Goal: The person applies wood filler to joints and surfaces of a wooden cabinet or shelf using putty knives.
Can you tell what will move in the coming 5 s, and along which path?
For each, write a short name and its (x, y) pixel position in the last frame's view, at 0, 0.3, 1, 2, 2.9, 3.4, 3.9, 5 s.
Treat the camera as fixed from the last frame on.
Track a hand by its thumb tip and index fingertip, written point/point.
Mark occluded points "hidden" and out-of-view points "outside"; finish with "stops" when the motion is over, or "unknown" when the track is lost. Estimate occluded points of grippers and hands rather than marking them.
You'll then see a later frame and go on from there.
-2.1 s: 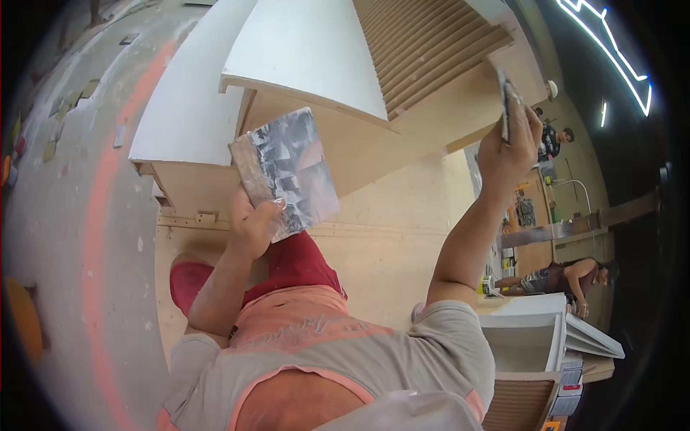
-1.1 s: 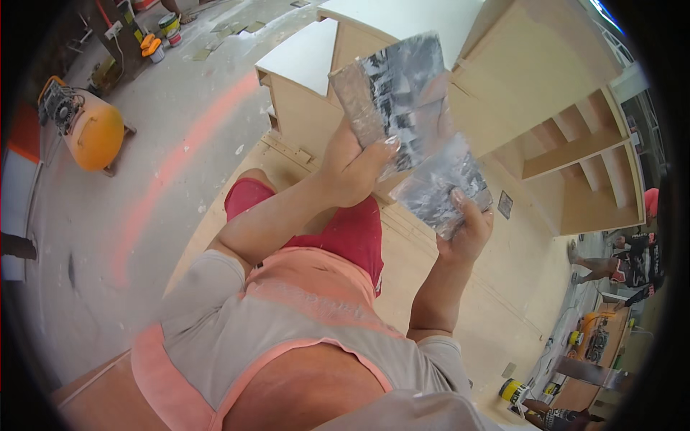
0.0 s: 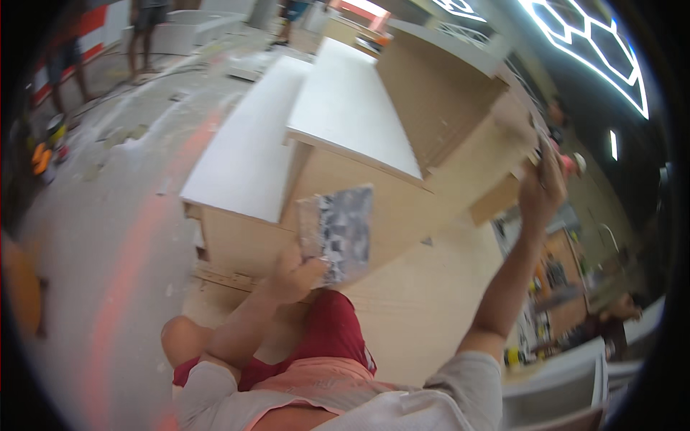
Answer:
wide putty knife with wooden grip: (337, 234) (357, 244) (367, 248) (366, 237) (372, 238) (369, 230) (342, 204) (348, 213)
small metal putty knife: (539, 135) (534, 137) (525, 120) (503, 138) (503, 138) (490, 184) (535, 131) (463, 192)
left hand: (324, 262)/(334, 240) (338, 272)/(351, 249) (348, 272)/(359, 255) (346, 264)/(360, 241) (352, 261)/(363, 246) (351, 253)/(356, 229) (322, 226)/(322, 195) (335, 230)/(336, 210)
right hand: (539, 162)/(544, 139) (541, 153)/(537, 128) (527, 141)/(525, 116) (502, 157)/(497, 133) (503, 156)/(489, 139) (492, 197)/(490, 178) (533, 143)/(532, 112) (460, 204)/(460, 181)

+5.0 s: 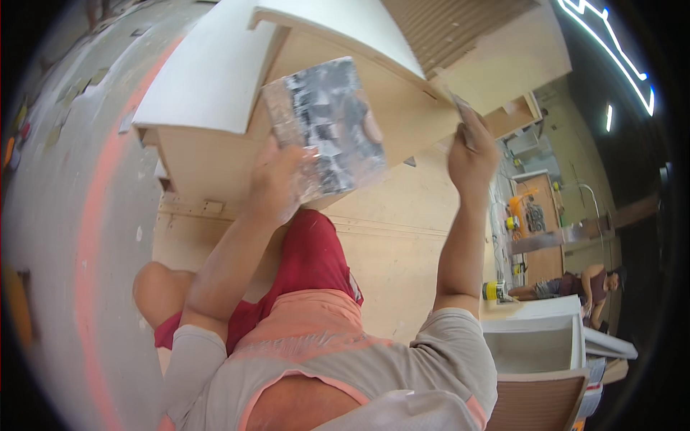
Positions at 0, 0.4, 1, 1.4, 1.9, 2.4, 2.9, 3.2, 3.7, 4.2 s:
wide putty knife with wooden grip: (325, 129) (321, 128) (286, 105) (306, 120) (300, 113) (305, 115) (325, 127) (329, 125) (377, 162) (433, 194)
small metal putty knife: (465, 119) (409, 177) (492, 119) (500, 68) (466, 84) (437, 113) (473, 127) (417, 171) (386, 254) (418, 262)
left hand: (308, 150)/(310, 125) (307, 149)/(307, 122) (279, 137)/(271, 103) (301, 151)/(301, 113) (292, 134)/(294, 103) (298, 138)/(301, 106) (316, 149)/(318, 118) (316, 151)/(319, 122) (381, 183)/(379, 162) (397, 57)/(411, 46)
right hand: (459, 131)/(462, 105) (408, 173)/(397, 150) (494, 136)/(495, 113) (505, 87)/(501, 57) (463, 103)/(461, 76) (441, 128)/(437, 102) (472, 136)/(486, 117) (423, 191)/(416, 170) (393, 203)/(376, 202) (436, 226)/(429, 223)

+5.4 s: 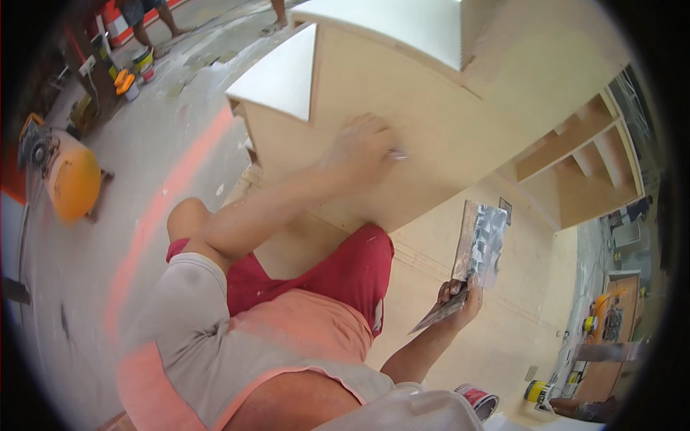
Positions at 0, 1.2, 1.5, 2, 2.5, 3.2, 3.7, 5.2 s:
wide putty knife with wooden grip: (482, 244) (489, 231) (550, 249) (530, 172) (519, 175) (533, 208) (507, 138) (543, 235)
small metal putty knife: (441, 310) (442, 340) (461, 378) hidden hidden (642, 301) (646, 311) (644, 311)
left hand: (397, 155)/(394, 151) (231, 143)/(242, 130) (527, 282)/(528, 264) (519, 204)/(528, 182) (501, 202)/(515, 183) (514, 240)/(532, 213) (488, 165)/(498, 136) (502, 268)/(531, 239)
right hand: (475, 277)/(469, 274) (479, 294)/(469, 296) (506, 341)/(499, 320) unknown

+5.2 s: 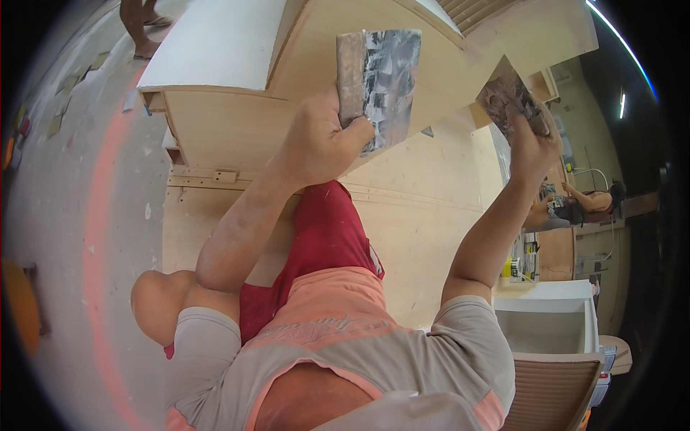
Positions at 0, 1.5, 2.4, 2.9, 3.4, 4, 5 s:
wide putty knife with wooden grip: (377, 89) (356, 85) (322, 64) (341, 76) (350, 98) (366, 100) (365, 98)
small metal putty knife: (510, 99) (410, 101) (481, 86) (506, 93) (404, 139) (583, 40) (460, 93)
left hand: (361, 124)/(371, 96) (342, 113)/(347, 81) (312, 95)/(308, 59) (333, 101)/(326, 62) (343, 119)/(343, 95) (341, 120)/(345, 86) (355, 116)/(358, 93)
right hand: (513, 109)/(521, 94) (426, 102)/(414, 80) (481, 98)/(481, 74) (489, 98)/(495, 81) (419, 159)/(408, 138) (582, 45)/(585, 21) (473, 109)/(469, 86)

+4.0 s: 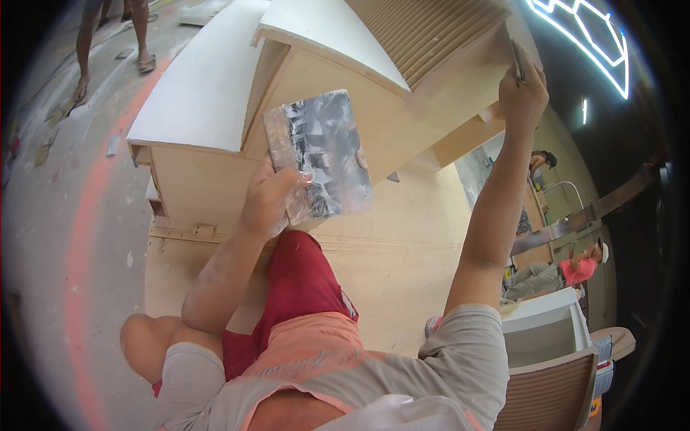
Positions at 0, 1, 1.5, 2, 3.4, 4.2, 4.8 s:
wide putty knife with wooden grip: (320, 156) (320, 155) (338, 161) (314, 139) (287, 123) (286, 123) (315, 141)
small metal putty knife: (516, 61) (407, 138) (407, 186) (439, 125) (506, 62) (461, 100) (460, 132)
left hand: (300, 175)/(303, 145) (311, 171)/(314, 150) (326, 186)/(328, 159) (305, 165)/(314, 128) (282, 152)/(293, 106) (284, 150)/(295, 109) (305, 157)/(315, 133)
right hand: (517, 67)/(517, 42) (419, 151)/(414, 130) (401, 214)/(391, 190) (449, 154)/(436, 126) (510, 56)/(518, 41) (468, 92)/(473, 72) (467, 152)/(488, 119)

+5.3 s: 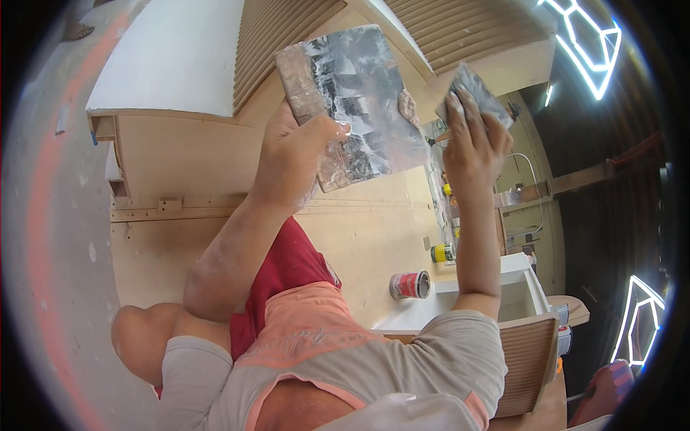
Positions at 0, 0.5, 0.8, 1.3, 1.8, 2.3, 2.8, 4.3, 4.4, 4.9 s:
wide putty knife with wooden grip: (351, 106) (333, 95) (334, 92) (340, 95) (343, 101) (371, 138) (369, 164) (377, 202) (383, 207) (387, 207)
small metal putty knife: (472, 99) (486, 70) (504, 63) (530, 54) (553, 65) (436, 183) (409, 189) (371, 234) (374, 236) (398, 244)
left hand: (339, 124)/(339, 97) (319, 112)/(322, 86) (317, 111)/(321, 82) (323, 114)/(326, 79) (330, 122)/(331, 87) (353, 149)/(359, 124) (350, 174)/(348, 167) (377, 212)/(375, 208) (383, 218)/(380, 217) (392, 206)/(380, 209)
right hand: (464, 123)/(458, 102) (465, 80)/(466, 61) unknown

